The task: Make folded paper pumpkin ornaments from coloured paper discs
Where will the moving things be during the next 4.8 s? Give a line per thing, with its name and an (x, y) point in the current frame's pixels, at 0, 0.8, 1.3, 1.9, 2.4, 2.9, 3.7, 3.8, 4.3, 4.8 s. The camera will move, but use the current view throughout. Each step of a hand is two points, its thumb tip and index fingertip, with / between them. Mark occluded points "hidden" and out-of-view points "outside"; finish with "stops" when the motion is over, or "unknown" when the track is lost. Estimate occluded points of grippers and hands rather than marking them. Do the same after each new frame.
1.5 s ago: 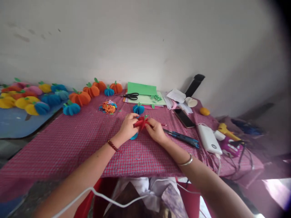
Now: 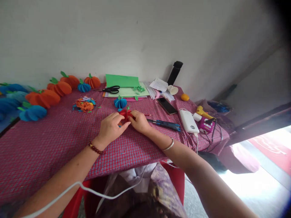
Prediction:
red paper pumpkin with green leaf: (126, 114) (120, 114) (115, 110) (111, 111) (114, 112) (116, 114) stops
left hand: (129, 122)/(125, 121) (117, 115)/(117, 116) (112, 111)/(112, 113) (112, 111)/(111, 113) (112, 112)/(112, 113) (114, 113)/(114, 115) stops
right hand: (129, 116)/(131, 120) (133, 108)/(128, 119) unknown

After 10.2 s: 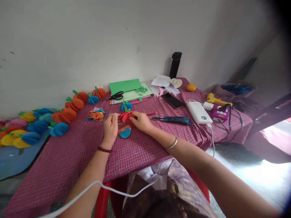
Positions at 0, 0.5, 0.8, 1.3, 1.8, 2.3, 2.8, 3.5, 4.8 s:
left hand: (118, 114)/(121, 117) (125, 120)/(125, 122) (126, 120)/(126, 122) (124, 119)/(124, 122) (124, 118)/(123, 121) (122, 117)/(120, 120) (119, 115)/(118, 117) (119, 116)/(119, 118) (126, 119)/(123, 120)
right hand: (131, 118)/(131, 120) (130, 118)/(132, 120) (131, 117)/(132, 120) (132, 114)/(132, 119) (133, 113)/(132, 117) (137, 108)/(137, 112) (143, 103)/(143, 109) (135, 111)/(135, 113) (128, 122)/(126, 120)

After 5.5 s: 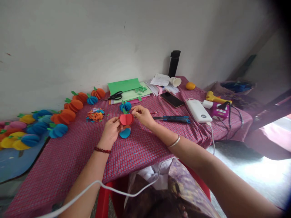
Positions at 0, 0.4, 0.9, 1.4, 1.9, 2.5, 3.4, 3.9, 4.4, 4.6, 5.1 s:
red paper pumpkin with green leaf: (126, 119) (124, 119) (123, 118) (126, 119) (126, 120) (126, 119) (121, 115) stops
left hand: (125, 120)/(122, 121) (123, 118)/(120, 120) (123, 117)/(118, 119) (126, 119)/(122, 120) (125, 118)/(121, 120) (122, 117)/(118, 116) (120, 117)/(120, 117) (119, 116)/(118, 113) stops
right hand: (132, 112)/(133, 114) (142, 101)/(142, 107) (129, 117)/(130, 119) (128, 121)/(132, 124) (130, 121)/(131, 124) (131, 123)/(129, 122) (130, 120)/(127, 120) (129, 119)/(125, 119) (131, 117)/(128, 119) (130, 117)/(126, 118) (130, 118)/(125, 118)

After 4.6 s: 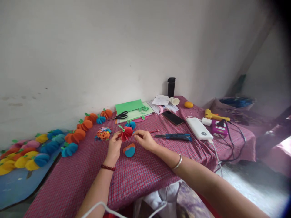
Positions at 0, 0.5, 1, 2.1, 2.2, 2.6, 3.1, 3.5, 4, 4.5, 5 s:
red paper pumpkin with green leaf: (126, 133) (127, 133) (130, 135) (133, 136) (133, 135) (133, 135) (133, 136) (133, 136) (132, 136) (132, 136) (127, 133)
left hand: (125, 135)/(125, 132) (126, 135)/(126, 132) (129, 137)/(130, 136) (127, 136)/(125, 136) (127, 136)/(126, 135) (137, 143)/(135, 140) (135, 142)/(132, 137) (135, 141)/(132, 138) (128, 139)/(132, 139) (132, 139)/(132, 140) (125, 136)/(125, 139)
right hand: (135, 136)/(132, 137) (135, 136)/(131, 136) (135, 137)/(133, 137) (134, 138)/(134, 141) (135, 137)/(134, 140) (136, 138)/(136, 141) (135, 138)/(135, 142) (135, 138)/(135, 143) (136, 139)/(136, 144) (135, 138)/(135, 142) (134, 143)/(130, 141)

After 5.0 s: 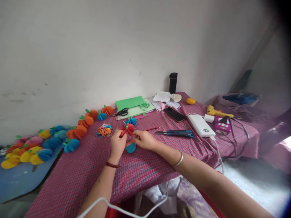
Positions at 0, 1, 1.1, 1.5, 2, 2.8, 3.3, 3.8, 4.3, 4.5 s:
red paper pumpkin with green leaf: (128, 130) (129, 128) (129, 128) (132, 131) (133, 132) (132, 138) (133, 142) (133, 136) (130, 134) (129, 131)
left hand: (126, 133)/(126, 136) (126, 132)/(127, 134) (127, 132)/(127, 135) (130, 134)/(132, 134) (132, 135)/(133, 135) (134, 140)/(134, 139) (135, 144)/(137, 144) (133, 139)/(133, 141) (127, 136)/(130, 136) (127, 134)/(128, 135)
right hand: (135, 139)/(131, 137) (136, 133)/(132, 134) (136, 132)/(132, 133) (137, 128)/(135, 133) (136, 129)/(136, 133) (134, 137)/(135, 137) (133, 143)/(136, 141) (135, 137)/(135, 137) (134, 135)/(134, 137) (138, 128)/(137, 131)

